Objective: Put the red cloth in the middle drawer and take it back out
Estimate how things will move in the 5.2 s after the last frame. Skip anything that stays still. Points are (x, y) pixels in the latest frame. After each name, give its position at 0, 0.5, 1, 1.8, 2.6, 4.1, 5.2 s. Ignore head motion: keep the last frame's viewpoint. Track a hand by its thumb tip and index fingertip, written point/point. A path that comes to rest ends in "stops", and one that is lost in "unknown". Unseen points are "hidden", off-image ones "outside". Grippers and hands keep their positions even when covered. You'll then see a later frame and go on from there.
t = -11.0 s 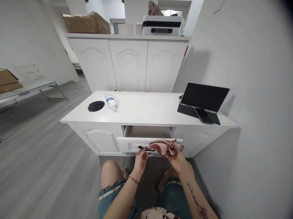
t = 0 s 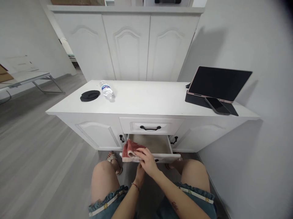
red patterned cloth: (133, 151) (138, 152) (155, 150) (171, 156) (168, 158) (136, 160) (164, 159)
white drawer with black handle: (150, 160) (150, 153) (149, 153) (149, 152) (149, 153) (151, 154) (149, 152)
right hand: (140, 158)/(133, 152) (140, 160)/(132, 156) (159, 160)/(150, 153) (164, 159)/(165, 154) (160, 159)/(162, 155) (133, 164)/(129, 159) (162, 166)/(158, 164)

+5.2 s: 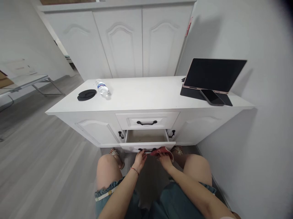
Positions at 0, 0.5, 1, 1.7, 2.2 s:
red patterned cloth: (162, 152) (170, 152) (171, 150) (161, 155) (155, 177)
right hand: (161, 158)/(157, 157) (167, 157)/(163, 153) (171, 155)/(168, 149) (160, 159)/(159, 152) (155, 177)/(154, 171)

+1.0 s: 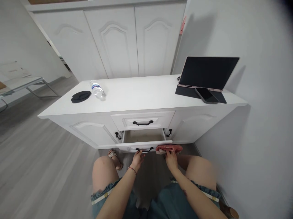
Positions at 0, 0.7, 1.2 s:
red patterned cloth: (168, 149) (159, 155) (153, 176)
right hand: (168, 154)/(165, 148) (158, 158)/(157, 152) (152, 177)/(151, 171)

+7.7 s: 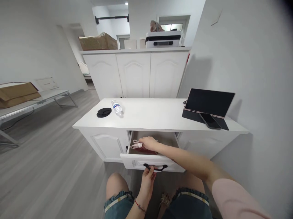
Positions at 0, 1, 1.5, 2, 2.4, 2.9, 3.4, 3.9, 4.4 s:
red patterned cloth: (143, 147) (142, 145) (149, 138) (161, 139) (163, 145) (159, 147) (156, 148) (152, 150) (155, 144)
white drawer with black handle: (156, 162) (155, 171) (155, 171) (157, 171) (156, 171) (156, 171) (156, 171) (156, 171) (156, 165)
left hand: (153, 167)/(153, 168) (153, 178)/(154, 180) (153, 177)/(154, 181) (154, 177)/(154, 181) (154, 177)/(154, 182) (154, 177)/(154, 182) (154, 177)/(155, 182) (154, 177)/(155, 184) (153, 170)/(155, 177)
right hand: (143, 144)/(140, 143) (143, 150)/(139, 149) (151, 140)/(147, 137) (164, 145)/(159, 140) (168, 152)/(161, 147) unknown

